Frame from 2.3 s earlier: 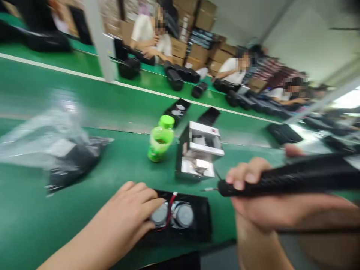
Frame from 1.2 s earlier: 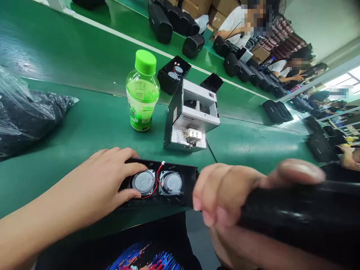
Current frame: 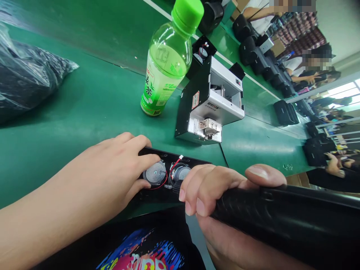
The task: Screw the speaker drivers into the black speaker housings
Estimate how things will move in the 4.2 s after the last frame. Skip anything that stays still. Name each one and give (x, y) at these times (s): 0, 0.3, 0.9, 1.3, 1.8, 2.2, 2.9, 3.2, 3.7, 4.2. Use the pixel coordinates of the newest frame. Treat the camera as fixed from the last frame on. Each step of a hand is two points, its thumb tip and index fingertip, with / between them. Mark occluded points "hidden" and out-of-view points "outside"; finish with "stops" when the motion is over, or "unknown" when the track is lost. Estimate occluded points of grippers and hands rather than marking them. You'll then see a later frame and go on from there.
black electric screwdriver: (276, 216) hidden hidden hidden hidden outside hidden hidden hidden (253, 114)
black speaker housing: (168, 176) (167, 175) (166, 176) (166, 176) (179, 177) (174, 179) (175, 176) stops
left hand: (141, 178)/(150, 169) (143, 178)/(151, 169) (145, 179)/(150, 170) (146, 180)/(152, 169) (154, 174)/(163, 165) (152, 195)/(147, 139) (157, 195)/(150, 138) (159, 197)/(150, 138) (158, 194)/(151, 138) (157, 192)/(150, 138)
right hand: (277, 194)/(258, 174) (283, 200)/(249, 177) unknown

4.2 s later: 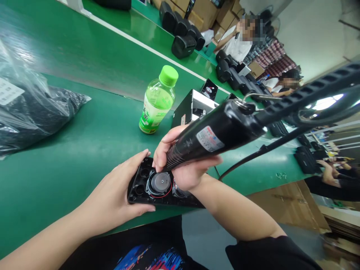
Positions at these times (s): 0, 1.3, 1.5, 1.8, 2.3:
black electric screwdriver: (202, 138) (314, 161) hidden (204, 182) (224, 188)

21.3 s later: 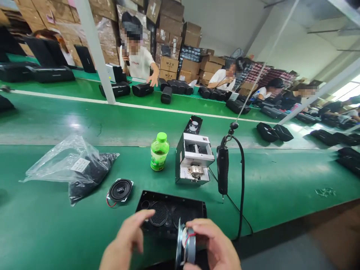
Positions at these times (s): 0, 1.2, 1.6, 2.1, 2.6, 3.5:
round speaker driver with red wire: (186, 244) (184, 217) (183, 216) stops
round speaker driver with red wire: (120, 191) (120, 191) (108, 194) (128, 212) (155, 238) (161, 210)
left hand: (150, 253)/(137, 204) (123, 211)/(127, 181) (114, 194)/(114, 183) unknown
right hand: (188, 253)/(194, 224) (190, 228)/(178, 211) unknown

